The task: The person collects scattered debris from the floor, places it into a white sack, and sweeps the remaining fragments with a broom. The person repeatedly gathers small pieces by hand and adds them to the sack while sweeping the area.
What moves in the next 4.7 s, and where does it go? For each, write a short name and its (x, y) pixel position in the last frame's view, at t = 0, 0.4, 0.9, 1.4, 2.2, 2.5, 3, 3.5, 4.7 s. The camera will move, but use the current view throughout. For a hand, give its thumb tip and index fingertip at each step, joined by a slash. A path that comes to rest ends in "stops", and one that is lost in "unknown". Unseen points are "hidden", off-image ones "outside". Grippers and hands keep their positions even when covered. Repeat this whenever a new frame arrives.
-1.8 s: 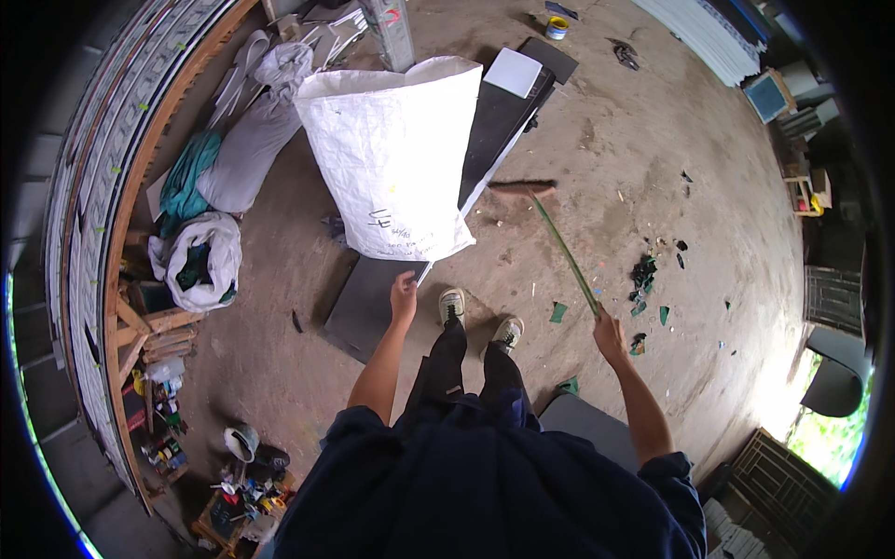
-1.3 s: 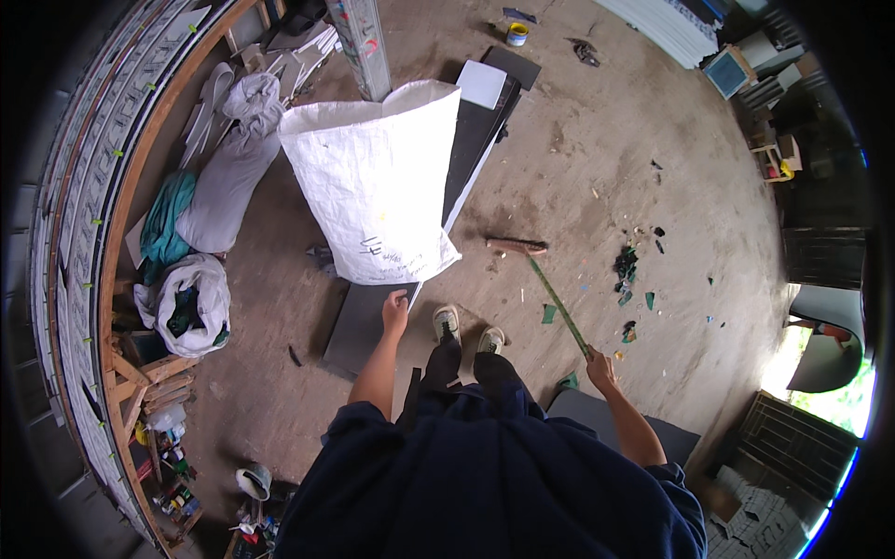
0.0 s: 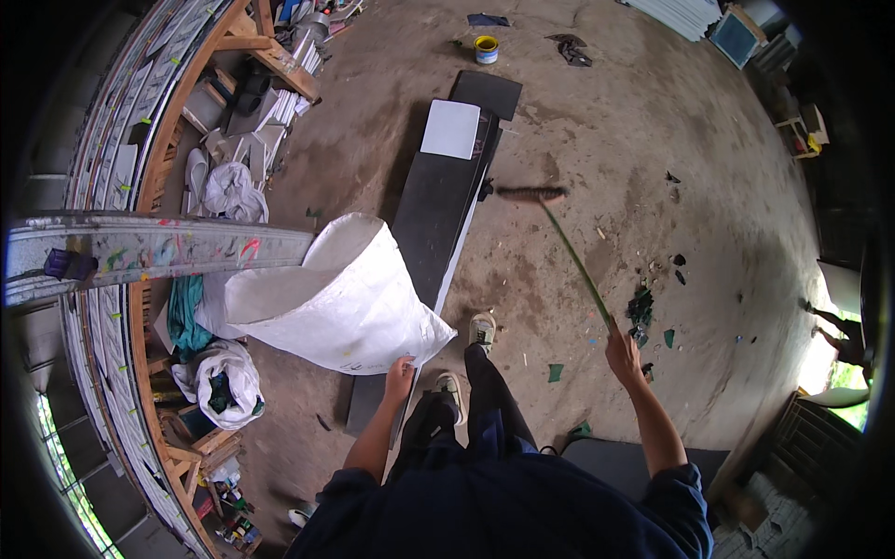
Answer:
broom with green handle: (572, 253) (549, 265) (582, 252) (615, 308) (613, 185) (653, 202) (660, 172) (659, 56) outside
small black scrap: (487, 189) (486, 208) (504, 276) stops
left hand: (411, 367)/(411, 360) (414, 367)/(413, 359) (421, 363)/(421, 354) (428, 315)/(428, 306) (459, 146)/(462, 143) (497, 131)/(500, 130) (512, 99)/(517, 99) (530, 79)/(531, 79) (501, 40)/(499, 40)
right hand: (610, 336)/(611, 315) (586, 337)/(588, 316) (602, 324)/(605, 306) (627, 391)/(634, 373) (620, 227)/(617, 226) (649, 236)/(649, 235) (657, 201)/(655, 206) (670, 81)/(666, 83) outside

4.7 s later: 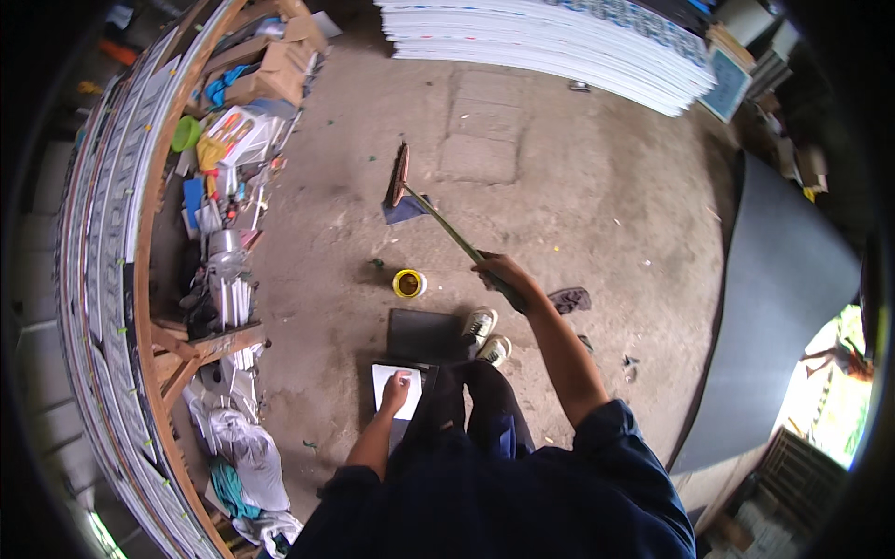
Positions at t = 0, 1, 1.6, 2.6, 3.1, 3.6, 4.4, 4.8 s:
broom with green handle: (453, 233) (578, 313) (609, 402) (651, 376) (657, 280) (612, 449) (659, 355) (613, 460)
blue fabric scrap: (406, 210) (528, 427) stops
crumpled dark brown rag: (568, 299) (568, 299) (568, 299) (568, 299) (568, 299) (576, 443) (545, 458) (545, 458)
left hand: (411, 380)/(409, 373) (451, 334)/(453, 329) (475, 329)/(478, 323) (513, 296)/(515, 291) (578, 252)/(581, 249) (614, 252)/(615, 252) (592, 231)/(593, 231) (641, 266)/(640, 267)
right hand: (479, 269)/(474, 267) (580, 365)/(579, 352) (590, 449)/(594, 437) (632, 415)/(634, 404) (644, 311)/(642, 304) (592, 457)/(590, 454) (640, 375)/(635, 372) (597, 464)/(594, 462)

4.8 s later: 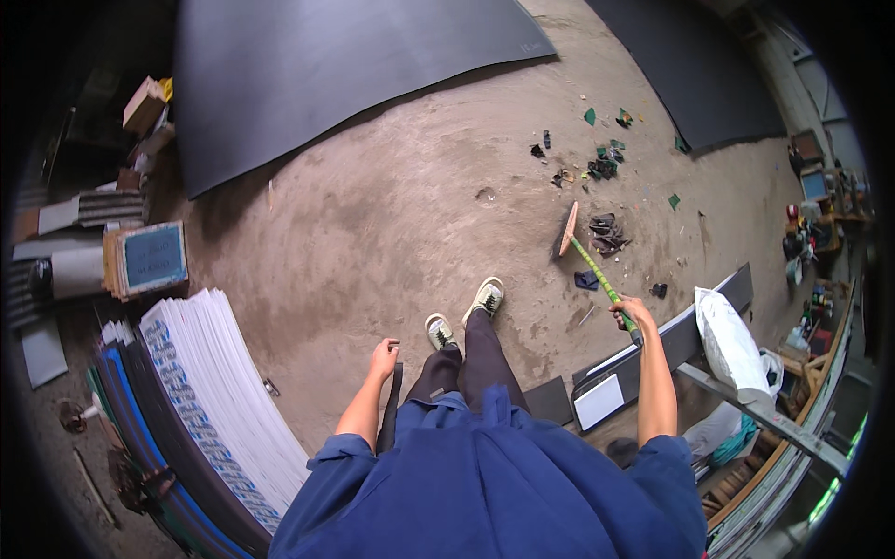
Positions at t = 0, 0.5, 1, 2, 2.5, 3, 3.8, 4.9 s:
broom with green handle: (598, 274) (474, 245) (599, 217) (634, 189) (605, 156) (615, 103) (670, 132) (645, 62)
pile of green and black scraps: (604, 164) (604, 164) (604, 164) (605, 166) (614, 185) stops
left hand: (395, 348)/(396, 342) (407, 315)/(407, 309) (399, 286)/(401, 281) (460, 193)/(460, 191) (458, 165)/(460, 164) (457, 123)/(459, 123) (537, 95)/(536, 97) (535, 56)/(536, 59)
right hand: (608, 311)/(606, 297) (503, 279)/(497, 262) (606, 254)/(604, 243) (643, 220)/(640, 214) (616, 186)/(614, 182) (630, 130)/(624, 129) (681, 155)/(675, 157) (652, 75)/(648, 78)

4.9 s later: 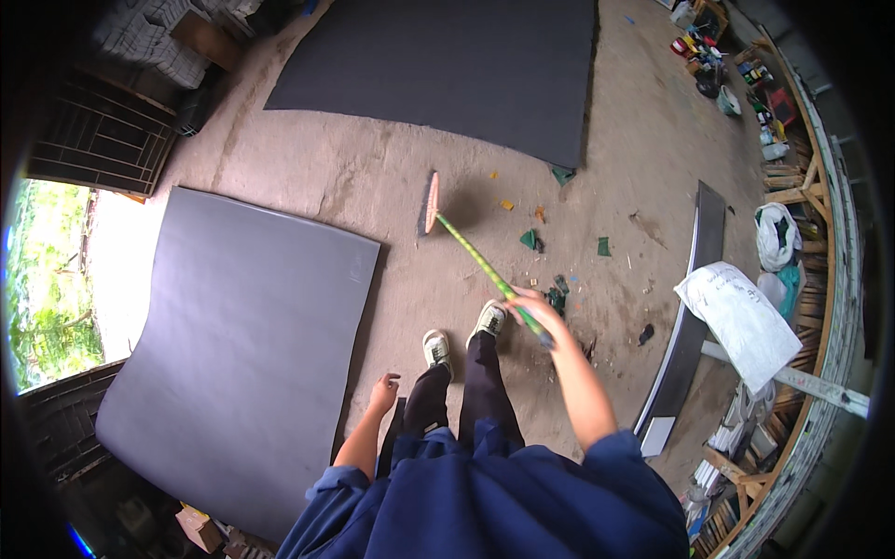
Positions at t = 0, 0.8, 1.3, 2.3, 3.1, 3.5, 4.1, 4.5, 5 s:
broom with green handle: (485, 266) (575, 255) (592, 241) (620, 245) (615, 262) (612, 247) (606, 245) (581, 243) (562, 268)
long green fabric scrap: (562, 173) (562, 173) (562, 173) (562, 173) (562, 173) (565, 176) (560, 202) stops
left hand: (395, 384)/(397, 377) (443, 328)/(444, 321) (420, 319)/(423, 315) (433, 268)/(436, 264) (553, 189)/(558, 184) (555, 187)/(558, 177) (522, 197)/(525, 195) (460, 222)/(460, 219) (442, 278)/(442, 275)
right hand: (512, 301)/(506, 288) (598, 306)/(591, 291) (592, 273)/(594, 275) (630, 291)/(631, 295) (600, 287)/(603, 290) (595, 262)/(597, 269) (591, 272)/(595, 277) (588, 297)/(596, 294) (583, 321)/(586, 302)

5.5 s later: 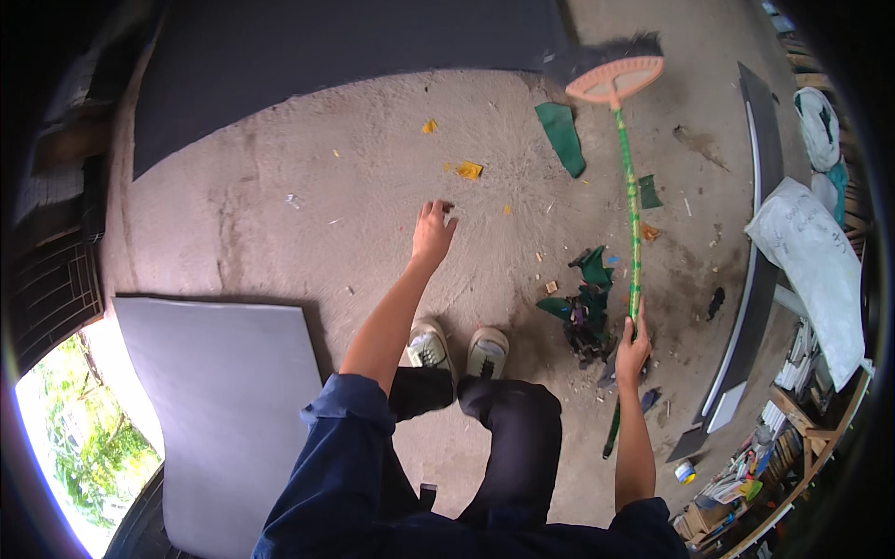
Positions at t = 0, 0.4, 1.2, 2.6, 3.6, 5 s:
broom with green handle: (635, 238) (613, 211) (595, 205) (638, 341) (530, 464) (633, 462)
pile of green and black scraps: (586, 310) (586, 310) (586, 310) (586, 310) (586, 310) (615, 358)
long green fabric scrap: (561, 137) (561, 137) (561, 137) (586, 132) (578, 129) (578, 129)
yellow scrap: (470, 170) (473, 169) (440, 134) (642, 224) stops
left hand: (455, 221)/(449, 205) (464, 177)/(464, 166) (444, 139)/(441, 134) (380, 453)/(380, 447) (368, 501)/(367, 493) (436, 530)/(434, 522)
right hand: (631, 317)/(644, 300) (604, 283)/(616, 269) (587, 291)/(599, 275) (689, 449)/(695, 415) (574, 507)/(574, 478) (652, 506)/(655, 488)

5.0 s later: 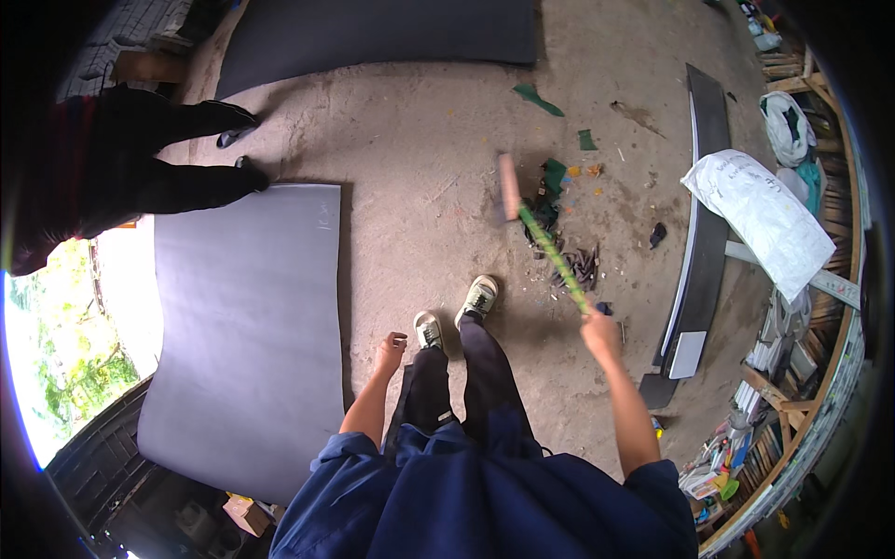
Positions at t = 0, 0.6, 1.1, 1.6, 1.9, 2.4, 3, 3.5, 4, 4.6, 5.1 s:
broom with green handle: (558, 261) (538, 304) (580, 267) (482, 249) (590, 209) (569, 151) (605, 188) (642, 229) (525, 416) (619, 276) (568, 336)
crumpled dark brown rag: (575, 268) (575, 268) (575, 268) (575, 268) (575, 268) (575, 268) (575, 268) (575, 268) (575, 268) (637, 220) (652, 213)
pile of green and black scraps: (544, 207) (564, 233) (630, 197) (631, 196) (631, 196) (631, 196) (631, 196) (653, 192) (680, 191) stops
long green fabric scrap: (537, 99) (537, 99) (537, 99) (537, 99) (537, 99) (554, 102) (629, 132) (653, 144) (661, 166) stops
left hand: (404, 342)/(403, 337) (405, 309)/(404, 304) (367, 290)/(369, 286) (346, 270)/(347, 265) (361, 270)/(362, 265) (420, 251)/(419, 246) (457, 233)/(457, 229) (470, 193)/(469, 191) (502, 192)/(503, 190) (486, 180)/(485, 179) (485, 187)/(484, 183)
right hand: (586, 317)/(586, 301) (564, 351)/(563, 335) (597, 337)/(602, 320) (510, 287)/(510, 275) (611, 264)/(614, 250) (582, 175)/(577, 173) (615, 250)/(616, 241) (636, 299)/(639, 291) (500, 447)/(493, 450) (600, 318)/(592, 318) (531, 381)/(530, 379)

